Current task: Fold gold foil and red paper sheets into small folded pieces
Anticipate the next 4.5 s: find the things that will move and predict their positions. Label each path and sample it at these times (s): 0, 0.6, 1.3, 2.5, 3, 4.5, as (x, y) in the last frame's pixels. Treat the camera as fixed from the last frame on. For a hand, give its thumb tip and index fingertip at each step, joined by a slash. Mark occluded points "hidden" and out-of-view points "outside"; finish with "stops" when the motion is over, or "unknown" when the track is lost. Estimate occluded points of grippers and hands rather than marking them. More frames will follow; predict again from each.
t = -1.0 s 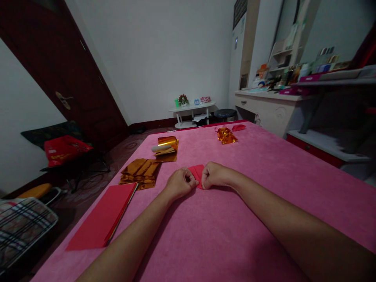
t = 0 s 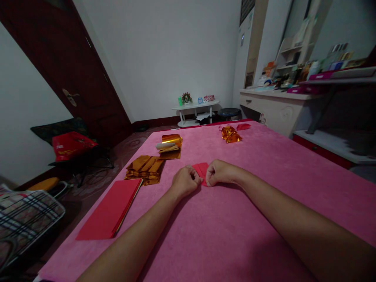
small folded red paper: (202, 171) (199, 170) (201, 171) (200, 172) (204, 173) (190, 166)
left hand: (200, 178)/(196, 181) (199, 179)/(196, 180) (200, 178)/(196, 181) (199, 179)/(194, 176) (199, 178)/(195, 171) unknown
right hand: (210, 185)/(208, 184) (203, 182)/(209, 182) (210, 184)/(208, 183) (205, 182)/(210, 180) (205, 171)/(207, 166) (200, 158)/(195, 161)

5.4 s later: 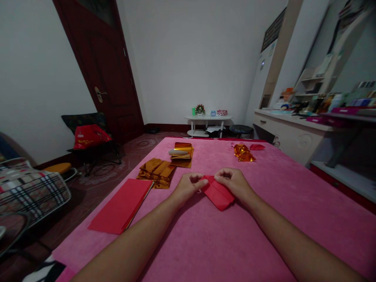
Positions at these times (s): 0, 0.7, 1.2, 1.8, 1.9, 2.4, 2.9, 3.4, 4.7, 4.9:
small folded red paper: (217, 193) (203, 201) (212, 191) (213, 185) (213, 185) (212, 184) (212, 185) stops
left hand: (209, 181)/(209, 183) (201, 181)/(198, 185) (214, 194)/(212, 189) (218, 206)/(222, 200) (217, 205)/(222, 202) (216, 199)/(220, 198) (214, 199)/(217, 201) (215, 199)/(213, 198) (206, 199)/(206, 203) (205, 201)/(206, 204)
right hand: (216, 178)/(217, 179) (210, 190)/(212, 195) (220, 186)/(219, 191) (223, 188)/(217, 188) (223, 189)/(217, 189) (225, 199)/(217, 194) (223, 197)/(218, 197) (221, 202)/(217, 196) (217, 196)/(218, 197) (216, 196)/(219, 198)

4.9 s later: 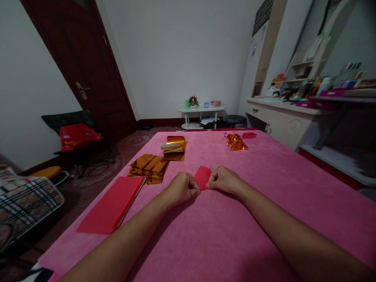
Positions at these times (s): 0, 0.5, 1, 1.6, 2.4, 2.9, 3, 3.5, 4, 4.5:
left hand: (199, 192)/(200, 195) (198, 193)/(200, 196) (199, 193)/(199, 195) (203, 191)/(203, 192) (201, 186)/(200, 188) (197, 176)/(196, 178) (195, 174)/(195, 175) (182, 169)/(189, 164) (185, 175)/(195, 165) (182, 179)/(196, 175)
right hand: (209, 186)/(212, 187) (208, 183)/(213, 187) (208, 182)/(212, 184) (210, 182)/(212, 184) (215, 184)/(210, 186) (205, 187)/(199, 187) (205, 184)/(198, 183) (217, 174)/(213, 179) (217, 175)/(215, 181) (214, 178)/(207, 177)

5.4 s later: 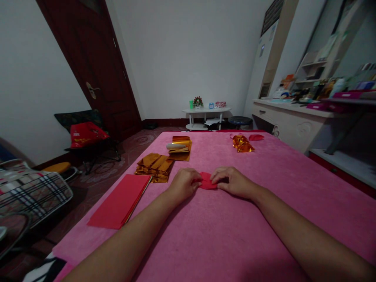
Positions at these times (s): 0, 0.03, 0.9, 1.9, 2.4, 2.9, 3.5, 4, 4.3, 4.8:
left hand: (202, 184)/(204, 182) (201, 183)/(205, 183) (214, 196)/(211, 190) (210, 185)/(209, 188) (209, 185)/(206, 190) (209, 185)/(206, 188) (209, 185)/(207, 187) (209, 187)/(208, 185) (210, 187)/(211, 185) (212, 186)/(207, 188)

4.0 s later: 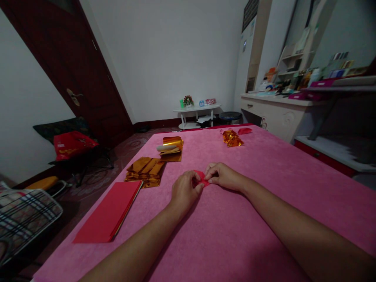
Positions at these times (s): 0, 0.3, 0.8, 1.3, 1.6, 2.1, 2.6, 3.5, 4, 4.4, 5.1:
small folded red paper: (201, 177) (200, 177) (201, 176) (200, 177) (200, 176) (200, 176) (200, 175) (195, 161) (196, 159) stops
left hand: (202, 185)/(200, 183) (203, 185)/(203, 183) (204, 184)/(200, 187) (203, 184)/(201, 188) (203, 184)/(201, 186) (202, 186)/(202, 186) (202, 188)/(204, 186) (195, 169)/(195, 180) (191, 168)/(196, 177) (193, 170)/(199, 175) (194, 171)/(199, 176)
right hand: (210, 181)/(205, 184) (211, 182)/(205, 183) (212, 179)/(205, 181) (209, 181)/(206, 183) (208, 183)/(206, 183) (210, 182)/(206, 181) (206, 180)/(205, 176) (198, 170)/(198, 171) (201, 168)/(199, 171) stops

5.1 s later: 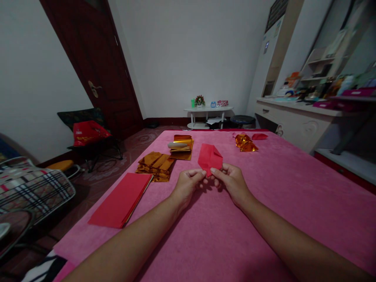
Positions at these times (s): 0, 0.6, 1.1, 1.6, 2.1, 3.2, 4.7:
small folded red paper: (210, 159) (206, 161) (206, 172) (206, 177) stops
left hand: (207, 172)/(210, 177) (206, 175)/(204, 180) (202, 180)/(202, 181) (196, 186)/(204, 188) (196, 190)/(207, 189) (197, 193)/(207, 192) (196, 192)/(208, 189)
right hand: (211, 169)/(213, 174) (214, 168)/(219, 164) (212, 186)/(211, 185) (214, 187)/(212, 188) (212, 187)/(209, 189) (209, 183)/(208, 184) (211, 181)/(211, 181)

